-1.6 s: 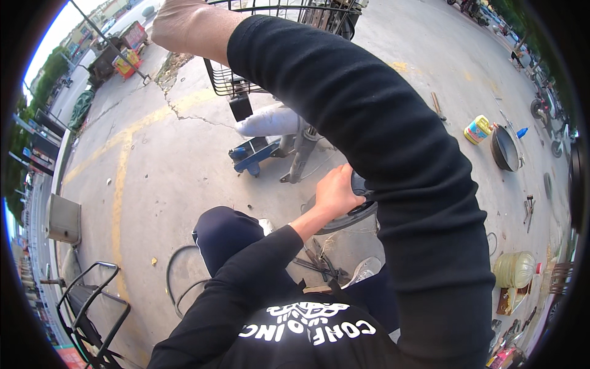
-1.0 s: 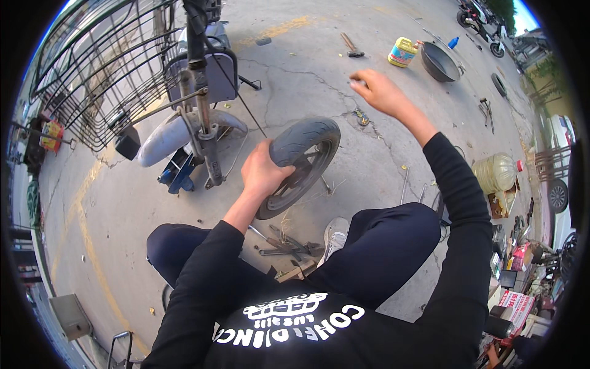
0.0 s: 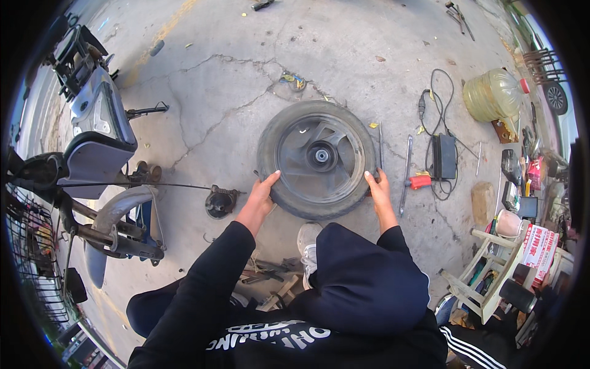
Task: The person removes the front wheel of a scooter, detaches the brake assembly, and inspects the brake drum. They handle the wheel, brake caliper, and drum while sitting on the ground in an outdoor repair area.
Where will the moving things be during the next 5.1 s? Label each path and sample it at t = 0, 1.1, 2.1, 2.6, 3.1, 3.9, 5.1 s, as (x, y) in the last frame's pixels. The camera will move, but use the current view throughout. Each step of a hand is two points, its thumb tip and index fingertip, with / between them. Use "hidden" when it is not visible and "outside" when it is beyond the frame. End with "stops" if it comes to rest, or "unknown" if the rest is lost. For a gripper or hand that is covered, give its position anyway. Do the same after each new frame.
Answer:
scooter wheel with black tire: (317, 160) (327, 151) stops
round black drum brake assembly with cable: (220, 201) (220, 201) (220, 201) (220, 201) (222, 203) (233, 232) (230, 283)
left hand: (277, 170)/(274, 173) (260, 223)/(257, 211) (244, 249)/(239, 241) (215, 219)/(206, 215) (221, 203)/(214, 199) (229, 237)/(224, 229) (210, 263)/(223, 240)
right hand: (366, 172)/(376, 166) (375, 160)/(391, 157) (368, 166)/(387, 156) (356, 175)/(343, 178) (327, 147)/(326, 129) (251, 228)/(254, 220) (252, 286)/(251, 287)

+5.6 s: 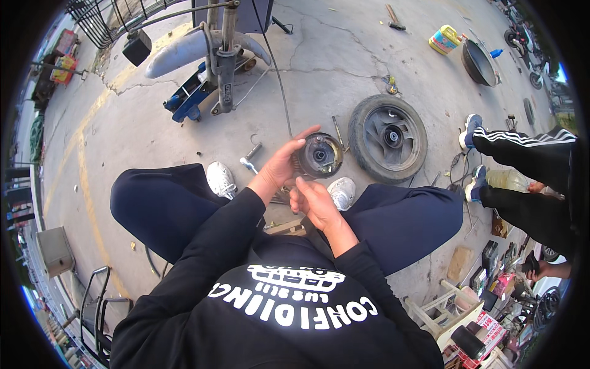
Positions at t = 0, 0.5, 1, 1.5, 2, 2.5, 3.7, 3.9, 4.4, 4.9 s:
left hand: (304, 140)/(321, 129) (308, 141)/(322, 127) (310, 145)/(320, 127) (308, 140)/(315, 122) (304, 139)/(314, 121) (306, 139)/(314, 122) (302, 134)/(311, 118) (300, 134)/(310, 117) (306, 138)/(314, 121) (305, 137)/(315, 121)
right hand: (300, 180)/(289, 186) (298, 180)/(294, 188) (295, 178)/(290, 184) (291, 174)/(292, 177) (292, 173)/(284, 180) (290, 172)/(284, 177) (293, 170)/(283, 174) (296, 169)/(283, 175) (292, 171)/(287, 172) (290, 173)/(285, 174)

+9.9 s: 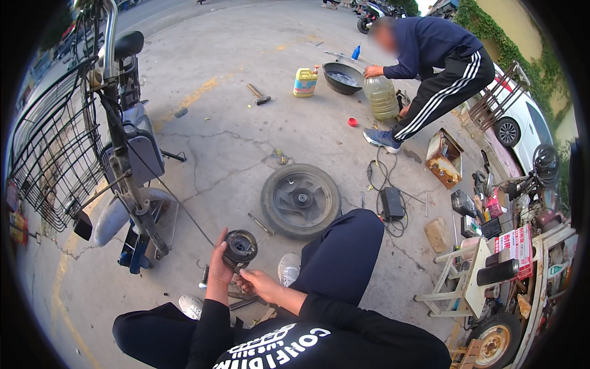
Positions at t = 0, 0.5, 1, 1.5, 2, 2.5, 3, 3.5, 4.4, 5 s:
right hand: (240, 269)/(235, 280) (238, 271)/(237, 280) (241, 268)/(240, 275) (244, 266)/(240, 277) (241, 268)/(246, 269) (244, 264)/(241, 272) (246, 264)/(243, 273) (245, 262)/(244, 274) (243, 266)/(245, 270) (244, 266)/(246, 268)

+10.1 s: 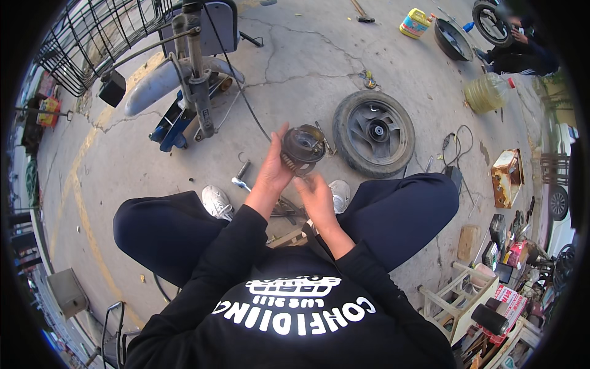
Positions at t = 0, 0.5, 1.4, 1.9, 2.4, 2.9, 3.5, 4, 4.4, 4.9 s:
left hand: (272, 132)/(289, 125) (277, 134)/(290, 127) (265, 136)/(286, 128) (271, 136)/(288, 128) (283, 133)/(300, 122) (271, 134)/(285, 126) (264, 136)/(278, 126) (266, 135)/(278, 127) (266, 135)/(279, 127) (259, 134)/(274, 127)
right hand: (299, 178)/(302, 181) (304, 177)/(305, 180) (303, 176)/(307, 180) (305, 179)/(312, 175) (322, 168)/(320, 174) (308, 170)/(304, 180) (301, 172)/(299, 181) (305, 169)/(298, 181) (303, 170)/(296, 183) (297, 174)/(302, 175)

